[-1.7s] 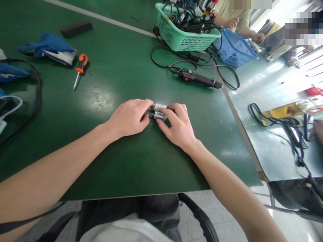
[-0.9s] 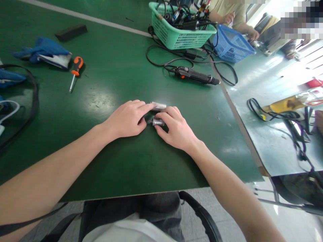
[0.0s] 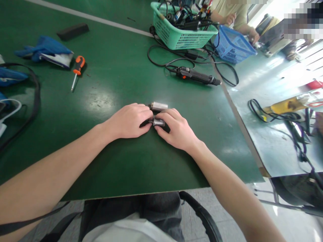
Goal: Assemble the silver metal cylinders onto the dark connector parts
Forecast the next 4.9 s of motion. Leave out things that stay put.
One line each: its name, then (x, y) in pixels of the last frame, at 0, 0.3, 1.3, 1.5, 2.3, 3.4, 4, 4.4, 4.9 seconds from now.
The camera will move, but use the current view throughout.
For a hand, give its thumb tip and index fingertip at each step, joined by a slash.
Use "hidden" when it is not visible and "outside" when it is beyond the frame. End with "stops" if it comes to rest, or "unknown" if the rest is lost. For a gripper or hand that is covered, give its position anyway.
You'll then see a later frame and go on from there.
short silver metal cylinder: (158, 122) (159, 122) (159, 123) (160, 123) (162, 122) (162, 122) (184, 124) (227, 108) (229, 105)
right hand: (158, 126)/(154, 121) (156, 127)/(154, 121) (158, 126)/(153, 121) (158, 126)/(154, 121) (159, 125)/(156, 120) (160, 125)/(156, 120) (182, 122)/(174, 118) (222, 108)/(218, 104) (222, 105)/(222, 95)

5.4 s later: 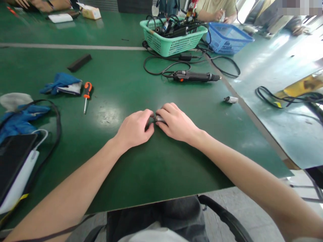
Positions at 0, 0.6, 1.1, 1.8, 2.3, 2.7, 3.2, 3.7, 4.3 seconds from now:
long silver metal cylinder: (160, 119) (165, 124) stops
left hand: (150, 124)/(152, 119) (155, 126)/(155, 126) (155, 127)/(154, 125) (155, 127)/(154, 126) stops
right hand: (157, 122)/(155, 119) (162, 128)/(159, 123) (162, 128)/(159, 122) (162, 128)/(159, 123) (162, 128)/(159, 122) (162, 128)/(159, 122) (163, 128)/(159, 121) stops

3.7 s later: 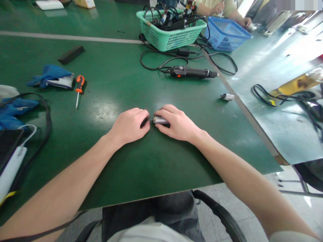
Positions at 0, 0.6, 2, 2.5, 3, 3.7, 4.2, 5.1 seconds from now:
short silver metal cylinder: (228, 97) (228, 97) (228, 97) (228, 97) (202, 105) (147, 121) (153, 120) (154, 127)
long silver metal cylinder: (160, 120) (161, 121) (160, 115) hidden hidden (150, 112) (156, 111) (156, 111)
dark connector part: (145, 122) (145, 122) (146, 120) (145, 120) (145, 119) (143, 114) (147, 119) (146, 124)
left hand: (147, 122)/(146, 123) (148, 122)/(147, 123) (153, 123)/(146, 122) (150, 120)/(145, 122) (149, 120)/(145, 123) (140, 115)/(142, 113) (145, 122)/(152, 111) (145, 123)/(151, 114)
right hand: (158, 125)/(154, 118) (160, 124)/(155, 119) (162, 120)/(153, 120) (205, 85)/(202, 83) (210, 98)/(205, 96) (154, 113)/(144, 107) (155, 124)/(152, 117) (158, 129)/(155, 125)

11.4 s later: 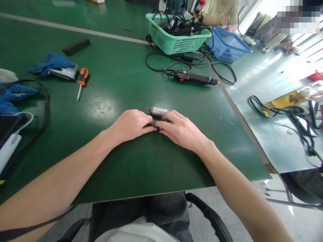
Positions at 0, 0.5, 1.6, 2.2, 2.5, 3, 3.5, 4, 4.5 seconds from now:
short silver metal cylinder: (161, 128) hidden (213, 103) stops
long silver metal cylinder: (159, 112) (159, 112) (159, 120) stops
left hand: (155, 128)/(149, 126) (154, 127)/(147, 126) (149, 122)/(149, 116) (149, 124)/(149, 122) stops
right hand: (161, 130)/(155, 128) (201, 111)/(196, 107) (155, 123)/(151, 116) (158, 126)/(155, 120) stops

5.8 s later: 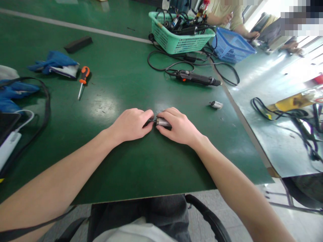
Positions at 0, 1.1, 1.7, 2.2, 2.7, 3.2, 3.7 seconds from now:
long silver metal cylinder: (163, 122) (163, 122) (163, 122) (164, 114) hidden hidden hidden
dark connector part: (149, 122) (149, 122) (150, 122) (150, 120) (149, 121) (147, 122) (144, 111)
left hand: (151, 123)/(149, 121) (151, 124)/(149, 123) (153, 124)/(150, 123) (155, 123)/(148, 122) (154, 122)/(148, 123) (148, 122)/(147, 123) (140, 115)/(141, 114)
right hand: (159, 126)/(157, 121) (159, 126)/(156, 120) (158, 127)/(156, 121) (165, 120)/(158, 120) (197, 90)/(196, 89) (195, 110)/(190, 104) (148, 116)/(141, 109)

